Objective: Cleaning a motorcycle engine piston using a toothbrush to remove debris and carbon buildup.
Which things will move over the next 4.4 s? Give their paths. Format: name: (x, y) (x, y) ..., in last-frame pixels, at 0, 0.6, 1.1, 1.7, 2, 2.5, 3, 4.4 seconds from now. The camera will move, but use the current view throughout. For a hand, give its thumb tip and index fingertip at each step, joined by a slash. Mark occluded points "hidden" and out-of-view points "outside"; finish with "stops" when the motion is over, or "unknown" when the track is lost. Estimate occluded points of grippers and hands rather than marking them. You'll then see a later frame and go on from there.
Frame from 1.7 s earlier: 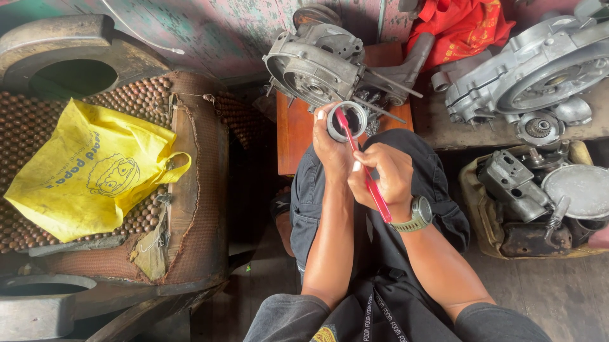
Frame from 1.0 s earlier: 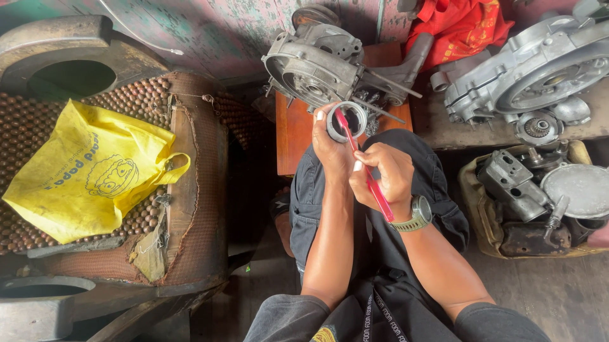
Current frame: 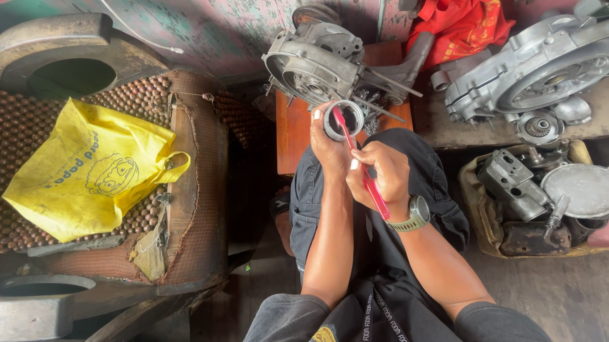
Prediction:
silver metal piston: (344, 121) (346, 121) (343, 120) (340, 102) (330, 86) (325, 63) (334, 49) (325, 58)
red toothbrush: (361, 163) (363, 160) (363, 164) (374, 140) (412, 121) (416, 75) (411, 69) (384, 87)
left hand: (316, 116)/(331, 110) (318, 115)/(333, 109) (315, 116)/(332, 110) (310, 95)/(326, 90) (302, 76)/(319, 75) (307, 40)/(327, 42) (314, 30)/(343, 22) (316, 17)/(346, 25)
right hand: (357, 154)/(355, 160) (360, 153)/(357, 154) (359, 156)/(357, 159) (367, 132)/(365, 131) (409, 115)/(407, 115) (404, 64)/(402, 69) (396, 63)/(391, 66) (371, 96)/(364, 77)

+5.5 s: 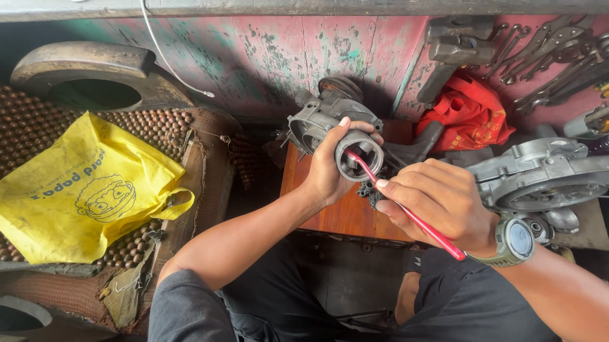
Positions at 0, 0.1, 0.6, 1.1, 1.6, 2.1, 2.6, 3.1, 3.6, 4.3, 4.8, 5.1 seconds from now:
silver metal piston: (359, 156) (356, 154) (362, 156) (366, 152) (367, 147) (370, 148) (369, 144) (367, 145) (369, 146) (371, 150) stops
red toothbrush: (400, 202) (403, 202) (404, 203) (409, 199) (420, 197) (429, 200) (431, 198) (429, 199) (430, 200) (441, 196) (438, 204) (438, 202)
left hand: (347, 120)/(372, 132) (345, 118)/(370, 130) (348, 122)/(372, 126) (350, 122)/(375, 118) (353, 121)/(377, 117) (355, 117)/(376, 128) (347, 118)/(374, 122) (345, 117)/(371, 122) (346, 119)/(372, 122) (350, 121)/(376, 125) (356, 127)/(379, 127) (357, 128)/(380, 128)
right hand: (380, 203)/(382, 187) (386, 201)/(387, 188) (387, 195)/(391, 192) (390, 192)/(393, 190) (404, 190)/(403, 185) (412, 191)/(410, 186) (411, 188)/(411, 188) (413, 189)/(410, 192) (413, 189)/(410, 190) (423, 184)/(417, 186) (419, 191)/(413, 194) (420, 189)/(413, 194)

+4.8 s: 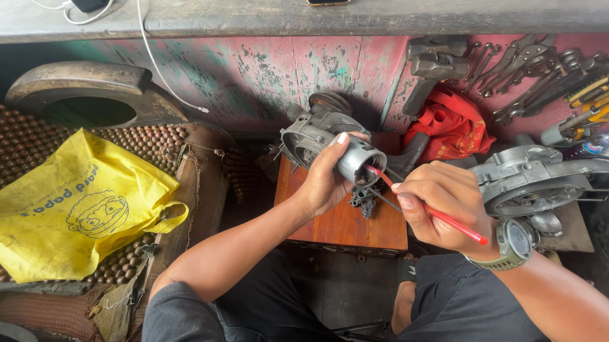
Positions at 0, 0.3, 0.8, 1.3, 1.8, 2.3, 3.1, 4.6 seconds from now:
silver metal piston: (361, 161) (361, 163) (361, 164) (359, 162) (359, 162) (359, 161) (357, 160) (361, 144)
red toothbrush: (422, 205) (422, 203) (423, 201) (421, 198) (415, 206) (417, 208) (412, 205) (443, 191)
left hand: (344, 137)/(366, 138) (345, 138)/(368, 139) (345, 139)/(369, 139) (343, 136)/(366, 138) (343, 135)/(365, 136) (343, 135)/(367, 136) (339, 134)/(364, 135) (335, 132)/(361, 118)
right hand: (404, 194)/(399, 197) (404, 192)/(399, 197) (408, 189)/(401, 196) (404, 187)/(399, 195) (398, 196)/(394, 199) (402, 199)/(395, 199) (398, 197)/(391, 196) (433, 179)/(419, 172)

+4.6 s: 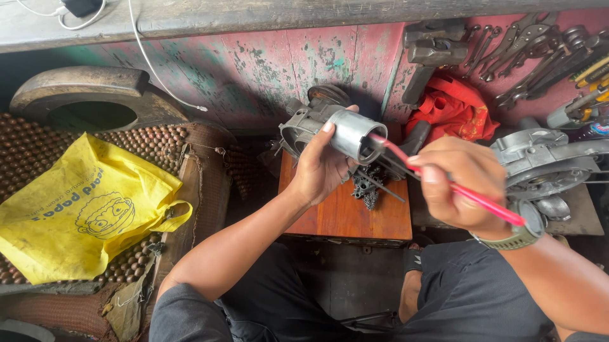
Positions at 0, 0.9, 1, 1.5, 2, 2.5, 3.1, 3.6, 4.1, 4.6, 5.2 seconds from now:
silver metal piston: (358, 136) (348, 139) (349, 139) (344, 144) (350, 145) (345, 144) (349, 146) (340, 151) (334, 156) (340, 154) (344, 153)
red toothbrush: (440, 180) (430, 152) (430, 147) (415, 119) (412, 97) (407, 110) (406, 126) (413, 126) (416, 129) stops
left hand: (331, 124)/(357, 109) (326, 122)/(356, 113) (325, 120)/(359, 114) (329, 121)/(366, 128) (333, 123)/(363, 119) (353, 145)/(354, 122) (363, 150)/(357, 115) (331, 139)/(356, 131) (310, 138)/(353, 132) (318, 138)/(366, 130) (330, 144)/(372, 139)
right hand: (429, 168)/(416, 161) (431, 155)/(430, 141) (432, 155)/(427, 142) (388, 180)/(403, 112) (414, 138)/(404, 98) (419, 128)/(409, 100) (406, 131)/(397, 117) (411, 129)/(406, 116) (412, 134)/(408, 122) (409, 134)/(402, 124) (404, 135)/(396, 126)

